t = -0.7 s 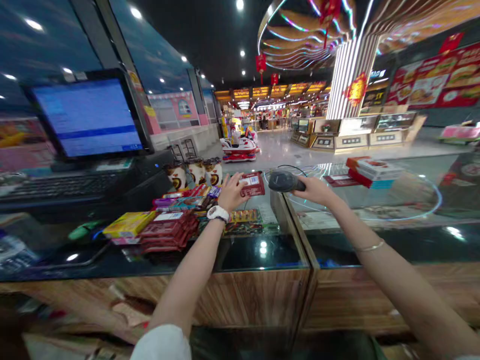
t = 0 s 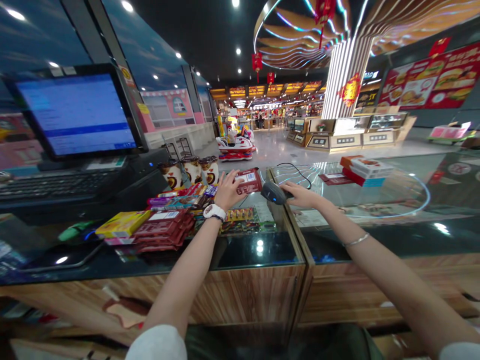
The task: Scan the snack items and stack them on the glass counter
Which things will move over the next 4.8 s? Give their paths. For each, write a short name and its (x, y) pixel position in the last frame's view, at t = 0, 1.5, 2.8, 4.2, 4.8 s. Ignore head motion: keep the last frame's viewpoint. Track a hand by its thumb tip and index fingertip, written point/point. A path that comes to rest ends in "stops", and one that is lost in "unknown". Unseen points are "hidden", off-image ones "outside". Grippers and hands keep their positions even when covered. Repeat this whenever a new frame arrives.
dark red snack packet: (247, 182) (275, 175) (334, 167) (331, 170) (335, 177)
left hand: (246, 194)/(244, 183) (277, 190)/(274, 177) (328, 171)/(332, 172) (331, 182)/(336, 177) (330, 182)/(333, 174)
right hand: (285, 201)/(275, 191) (288, 189)/(277, 182) (342, 169)/(336, 169) (342, 187)/(338, 175) (340, 188)/(336, 172)

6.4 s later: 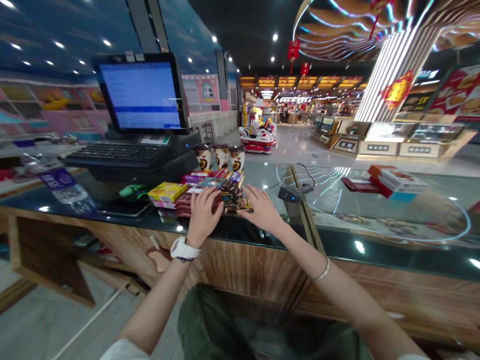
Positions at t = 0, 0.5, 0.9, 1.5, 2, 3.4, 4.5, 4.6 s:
dark red snack packet: (192, 195) (192, 195) (192, 195) (198, 198) (233, 182) (291, 172) (272, 170) (273, 169)
left hand: (221, 203)/(223, 192) (186, 208)/(184, 197) (187, 211)/(187, 201) (187, 209)/(188, 204) (228, 197)/(220, 179) (281, 184)/(289, 162) (266, 180)/(270, 166) (266, 180)/(269, 166)
right hand: (238, 212)/(239, 188) (196, 220)/(205, 198) (200, 215)/(206, 202) (202, 207)/(201, 208) (237, 191)/(238, 191) (295, 171)/(297, 166) (303, 197)/(289, 189) (304, 196)/(289, 189)

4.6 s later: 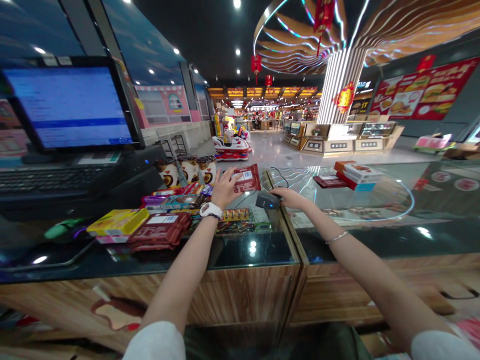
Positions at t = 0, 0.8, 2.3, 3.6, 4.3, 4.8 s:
black handheld barcode scanner: (269, 201) (286, 171) (277, 183) (258, 206) (261, 197) (261, 197)
dark red snack packet: (247, 179) (246, 181) (245, 184) (245, 177) (271, 175) (319, 178)
left hand: (242, 191)/(243, 176) (241, 192)/(243, 177) (240, 195)/(243, 180) (242, 188)/(242, 174) (269, 188)/(267, 169) (316, 193)/(316, 172)
right hand: (282, 202)/(267, 197) (289, 183)/(284, 174) (280, 193)/(279, 187) (270, 212)/(256, 201) (281, 191)/(280, 169) (321, 192)/(320, 176)

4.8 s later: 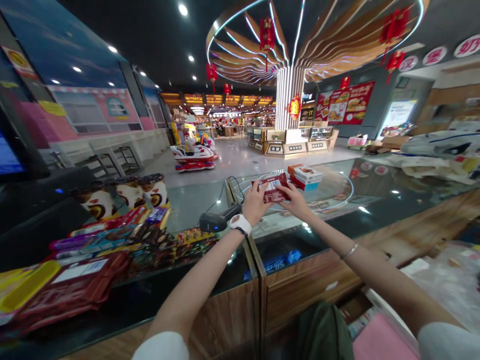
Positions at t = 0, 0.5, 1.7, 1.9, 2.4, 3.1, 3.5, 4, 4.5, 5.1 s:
dark red snack packet: (274, 188) (279, 178) (285, 181) (281, 181) (282, 180) (282, 180) (286, 185) stops
left hand: (272, 203)/(270, 184) (283, 186)/(282, 179) (283, 191)/(283, 183) (285, 193)/(287, 187) (278, 190)/(280, 186) (277, 191)/(279, 190) (283, 194)/(286, 184) (280, 194)/(280, 182) (260, 214)/(260, 195) (163, 274)/(165, 252)
right hand: (277, 201)/(274, 186) (286, 187)/(283, 176) (293, 186)/(287, 180) (291, 193)/(283, 184) (292, 193)/(285, 184) (296, 190)/(285, 185) (295, 191)/(284, 184) (290, 194)/(283, 180) (266, 212)/(257, 192) (200, 265)/(191, 238)

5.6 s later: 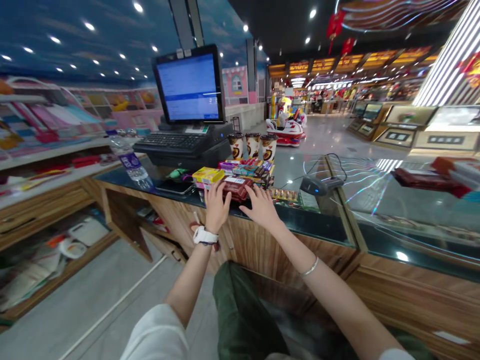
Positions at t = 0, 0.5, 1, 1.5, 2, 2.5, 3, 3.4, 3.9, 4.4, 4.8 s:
dark red snack packet: (235, 184) (235, 184) (234, 187) (246, 178) (284, 171) (306, 163) (306, 160) (309, 161) (311, 161) (308, 164) (304, 160)
left hand: (229, 192)/(226, 182) (226, 193)/(223, 185) (233, 196)/(224, 186) (244, 191)/(238, 179) (279, 175)/(281, 165) (301, 167)/(309, 157) (295, 164)/(309, 152) (301, 169)/(312, 157) (301, 173)/(309, 151) (298, 174)/(309, 157) (294, 170)/(303, 154)
right hand: (242, 206)/(246, 186) (235, 205)/(239, 188) (237, 206)/(238, 189) (256, 192)/(250, 180) (297, 174)/(292, 171) (312, 166)/(305, 163) (318, 157)/(319, 152) (316, 165)/(326, 154) (320, 164)/(328, 147) (322, 161)/(325, 152) (336, 184)/(318, 167)

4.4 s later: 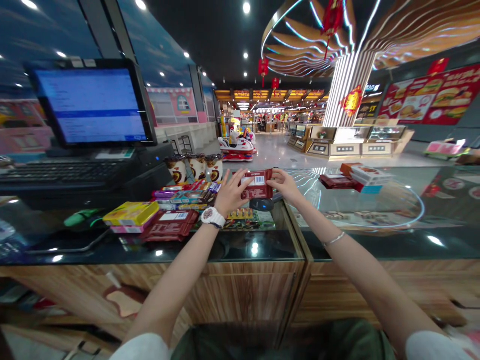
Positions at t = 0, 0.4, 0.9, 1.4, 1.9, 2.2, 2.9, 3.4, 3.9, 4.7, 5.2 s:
black handheld barcode scanner: (262, 204) (262, 204) (266, 202) (267, 201) (287, 166) (283, 179) (276, 185) (276, 184) (274, 186) (276, 199) (275, 199)
dark red snack packet: (257, 185) (252, 182) (246, 180) (245, 179) (247, 181) (248, 184) (243, 185) (241, 185) (242, 184) (245, 183) (251, 179)
left hand: (248, 197)/(254, 179) (244, 193)/(249, 177) (241, 192)/(244, 176) (241, 192)/(242, 176) (241, 193)/(243, 178) (242, 195)/(245, 180) (237, 195)/(242, 181) (235, 195)/(241, 182) (235, 195)/(240, 181) (240, 195)/(244, 180) (248, 190)/(248, 176)
right hand: (266, 182)/(268, 173) (284, 200)/(266, 187) (279, 207)/(264, 195) (281, 203)/(266, 196) (286, 181)/(284, 173) (288, 189)/(285, 181) (283, 195)/(281, 191) (283, 194)/(282, 190) (282, 196)/(278, 184) (287, 204)/(276, 197) (289, 197)/(274, 185)

